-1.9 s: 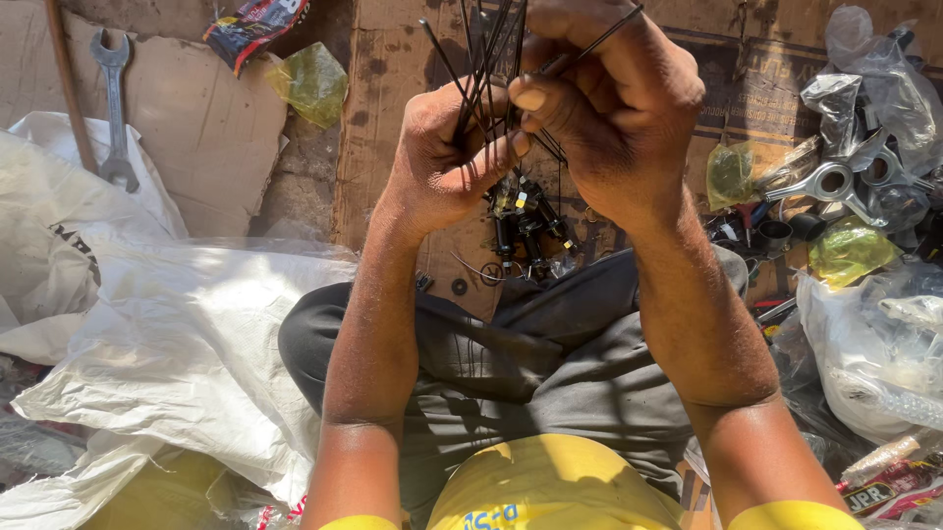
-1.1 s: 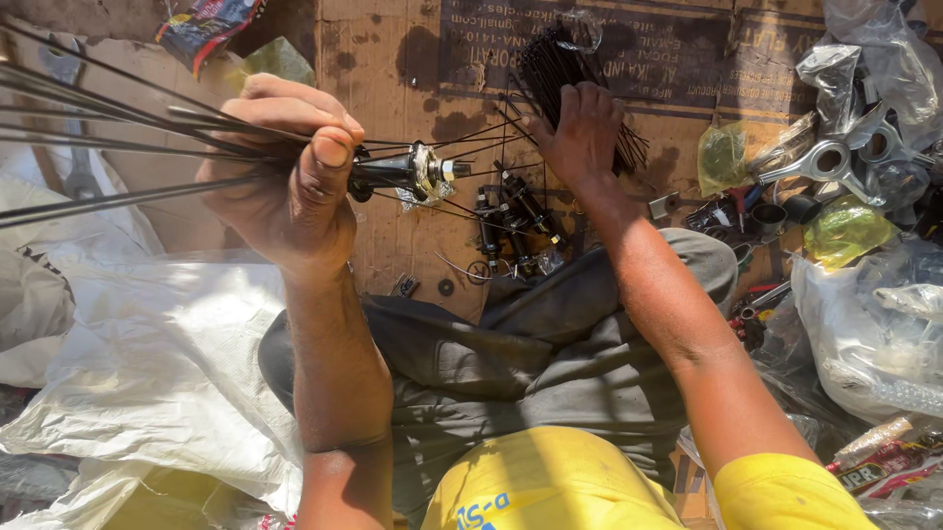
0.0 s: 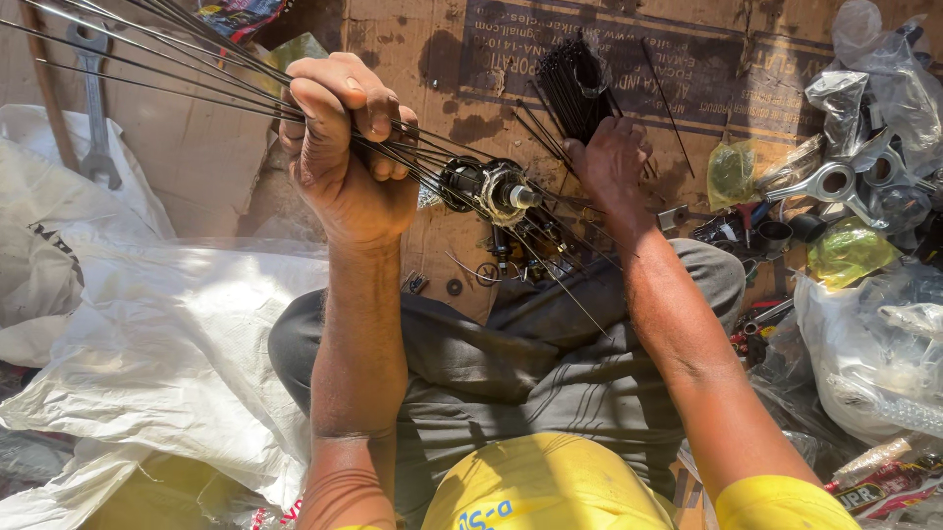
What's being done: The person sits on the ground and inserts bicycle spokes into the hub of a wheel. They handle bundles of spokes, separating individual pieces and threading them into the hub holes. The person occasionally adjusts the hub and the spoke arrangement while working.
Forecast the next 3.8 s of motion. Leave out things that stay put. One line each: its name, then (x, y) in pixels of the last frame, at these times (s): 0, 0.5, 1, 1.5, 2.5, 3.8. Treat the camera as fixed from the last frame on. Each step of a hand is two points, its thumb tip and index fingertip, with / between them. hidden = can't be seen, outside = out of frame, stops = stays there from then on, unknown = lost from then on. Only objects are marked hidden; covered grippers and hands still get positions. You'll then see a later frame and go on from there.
black bicycle hub with spokes: (483, 187) (481, 187) (459, 209) (470, 211) (471, 223) (460, 186)
bunch of black spokes: (610, 118) (640, 73) (685, 87) (743, 162) (577, 235) (694, 233)
whitish hub wrapper ring: (502, 193) (498, 195) (476, 229) (490, 227) (490, 240) (467, 178)
left hand: (299, 96)/(360, 115) (292, 92)/(359, 118) (276, 130)/(344, 147) (335, 150)/(389, 150) (312, 124)/(373, 146) (278, 60)/(330, 76)
right hand: (574, 136)/(610, 122) (633, 97)/(634, 104) (650, 93)/(637, 99) (704, 161)/(690, 148) (549, 215)/(539, 196) (627, 218)/(611, 191)

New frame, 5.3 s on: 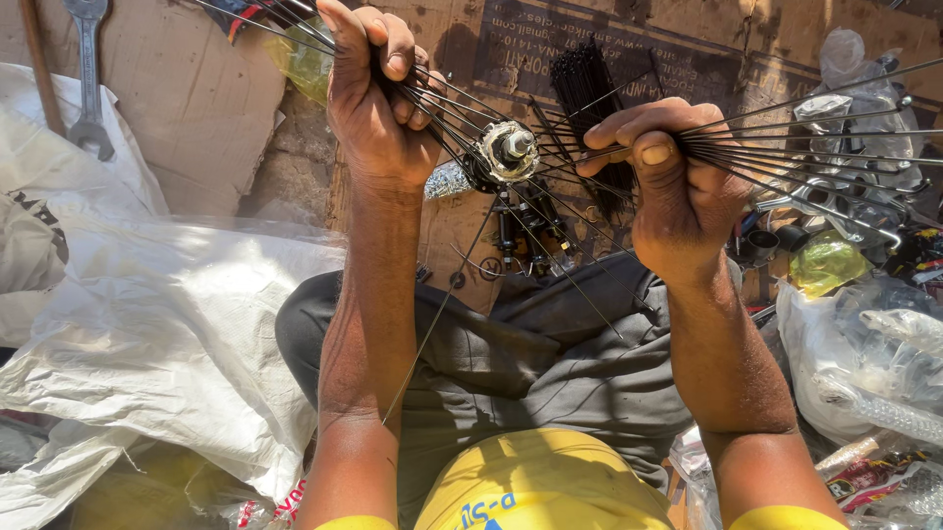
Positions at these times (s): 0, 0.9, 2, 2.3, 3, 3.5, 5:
black bicycle hub with spokes: (498, 158) (497, 148) (503, 133) (512, 126) (513, 122) (509, 120) (491, 149)
bunch of black spokes: (707, 144) (676, 123) (708, 241) (662, 205) (653, 161) (650, 152) (652, 226)
whitish hub wrapper ring: (508, 152) (508, 141) (516, 128) (529, 118) (534, 117) (528, 114) (513, 165)
left hand: (321, 25)/(379, 52) (318, 29)/(372, 46) (291, 74)/(359, 88) (303, 76)/(369, 86) (329, 82)/(392, 85) (316, 74)/(374, 77) (403, 105)/(421, 100)
right hand: (653, 146)/(632, 133) (608, 117)/(593, 108) (681, 233)/(662, 215) (615, 188)/(610, 165) (610, 146)/(587, 134) (600, 135)/(584, 127) (600, 210)/(577, 180)

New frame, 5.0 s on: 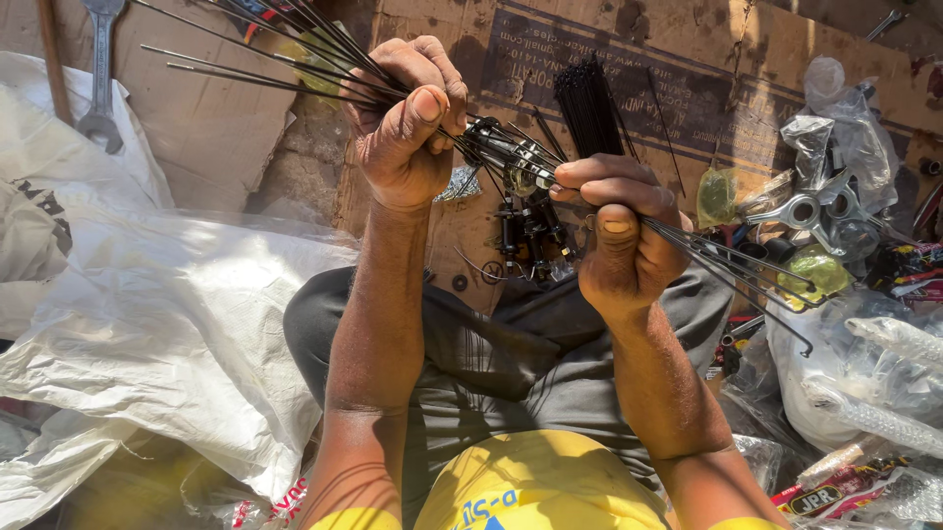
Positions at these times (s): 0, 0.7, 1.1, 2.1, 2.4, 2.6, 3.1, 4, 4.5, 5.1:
black bicycle hub with spokes: (507, 153) (498, 157) (505, 160) (530, 143) (518, 140) (521, 131) (529, 139) (537, 127) (537, 113) (534, 122)
bunch of black spokes: (663, 231) (625, 211) (614, 181) (611, 148) (607, 158) (713, 187) (649, 214) (611, 180) (646, 161) (703, 130)
whitish hub wrapper ring: (528, 169) (521, 175) (526, 175) (553, 156) (534, 155) (538, 145) (549, 155) (562, 132) (554, 107) (551, 121)
left hand: (423, 107)/(438, 103) (418, 96)/(441, 104) (385, 69)/(412, 91) (426, 91)/(445, 99) (386, 61)/(414, 87) (382, 55)/(408, 76) (437, 69)/(455, 83) (434, 105)/(460, 88) (350, 42)/(395, 60) (343, 46)/(391, 69)
right hand: (613, 215)/(589, 185) (567, 189)/(557, 169) (554, 163)/(554, 151) (599, 125)/(583, 141) (615, 97)/(602, 103) (718, 182)/(713, 177) (624, 208)/(647, 191) (563, 163)/(574, 159) (780, 159)/(820, 100) (658, 129)/(654, 97)

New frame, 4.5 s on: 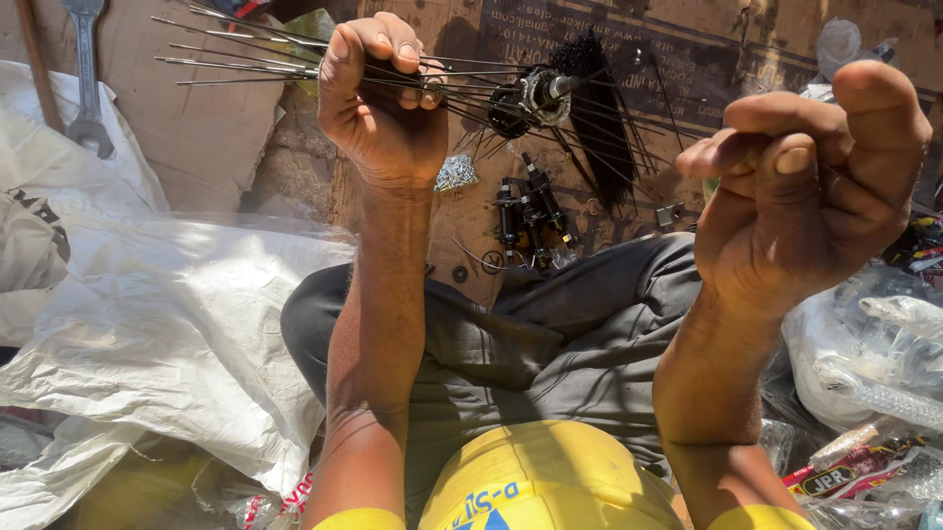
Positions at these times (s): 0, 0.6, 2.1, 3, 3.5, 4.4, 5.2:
black bicycle hub with spokes: (528, 103) (525, 112) (519, 125) (516, 115) (503, 115) (509, 67) (489, 105)
bunch of black spokes: (640, 149) (696, 115) hidden hidden hidden hidden hidden
whitish hub wrapper ring: (545, 96) (542, 111) (712, 14) hidden hidden hidden hidden
left hand: (332, 38)/(380, 55) (326, 42)/(375, 64) (327, 30)/(379, 51) (319, 24)/(372, 44) (300, 29)/(354, 49) (267, 81)/(333, 62) (244, 74)/(338, 78)
right hand: (777, 142)/(819, 78) (650, 116)/(645, 82) (753, 36)/(759, 62) (527, 153)/(493, 117) (516, 159)/(499, 133) (487, 112)/(500, 97) (554, 166)/(559, 149)

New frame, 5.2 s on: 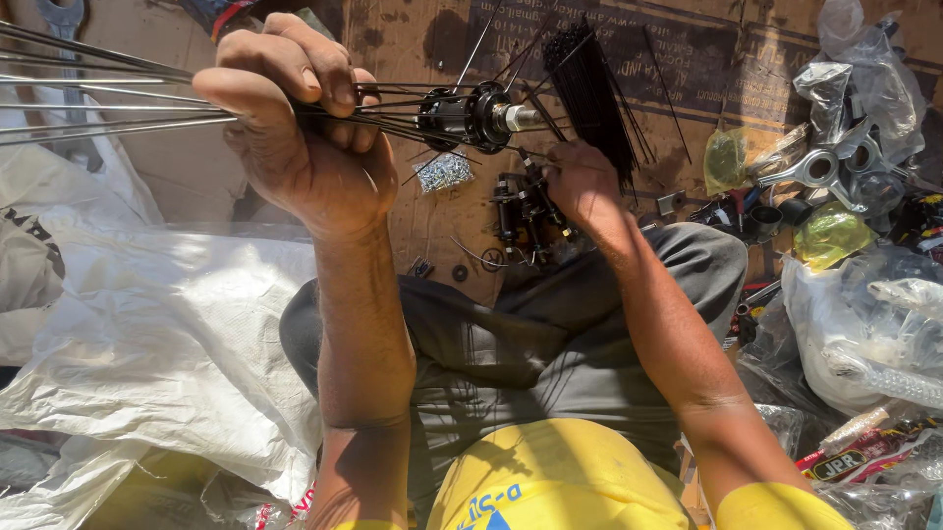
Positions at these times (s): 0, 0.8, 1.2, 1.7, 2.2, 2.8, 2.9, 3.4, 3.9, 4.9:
black bicycle hub with spokes: (467, 118) (478, 169) (488, 169) (497, 179) (504, 163) (502, 164) (500, 163) (497, 162) (502, 166) (506, 177)
bunch of black spokes: hidden (604, 109) (650, 67) (704, 78) (780, 150) (718, 251) (712, 250) (701, 254) (663, 214) (592, 229)
left hand: (212, 100)/(311, 98) (232, 33)/(321, 67) (249, 38)/(337, 76) (281, 38)/(360, 84) (304, 44)/(378, 82) (309, 47)/(381, 82) (310, 47)/(381, 83) (306, 48)/(378, 83) (292, 44)/(367, 85) (299, 46)/(371, 85)
right hand: (546, 167)/(551, 150) (603, 117)/(610, 116) (647, 101)/(643, 102) (698, 72)/(682, 79) (772, 147)/(765, 122) (680, 238)/(667, 206) (678, 240)/(665, 208) (657, 238)/(645, 209) (617, 167)/(622, 159) (572, 202)/(573, 185)

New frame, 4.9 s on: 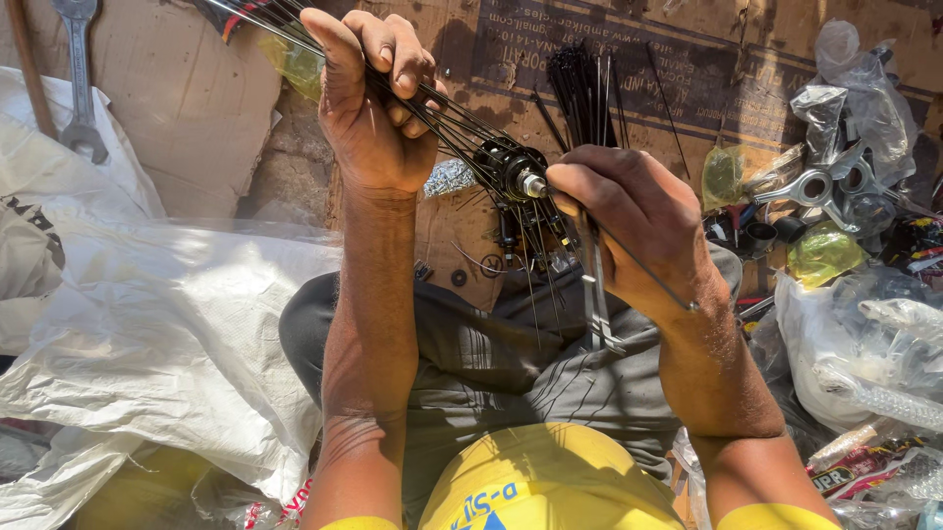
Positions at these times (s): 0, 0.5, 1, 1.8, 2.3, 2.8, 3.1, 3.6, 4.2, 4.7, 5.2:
black bicycle hub with spokes: (510, 169) (504, 176) (507, 171) (508, 170) (513, 187) (510, 183) (507, 182) (507, 181) (520, 162) (529, 151) (525, 147)
bunch of black spokes: (594, 221) (744, 251) (745, 250) (737, 164) (762, 304) (729, 280) (698, 263) (693, 233) (770, 225) (726, 279) (719, 270)
left hand: (308, 30)/(379, 73) (300, 24)/(368, 65) (295, 23)/(364, 63) (290, 17)/(363, 65) (271, 42)/(355, 86) (270, 42)/(353, 86) (271, 46)/(351, 86) (276, 46)/(358, 86) (286, 57)/(368, 87) (295, 68)/(381, 98) (296, 69)/(380, 97)
right hand: (575, 194)/(576, 177) (705, 250)/(690, 194) (710, 246)/(692, 197) (662, 128)/(669, 121) (753, 313)/(713, 269) (681, 268)/(676, 241) (630, 244)/(632, 229) (632, 219)/(630, 197) (917, 295)/(878, 234) (798, 330)/(762, 271) (739, 298)/(694, 251)

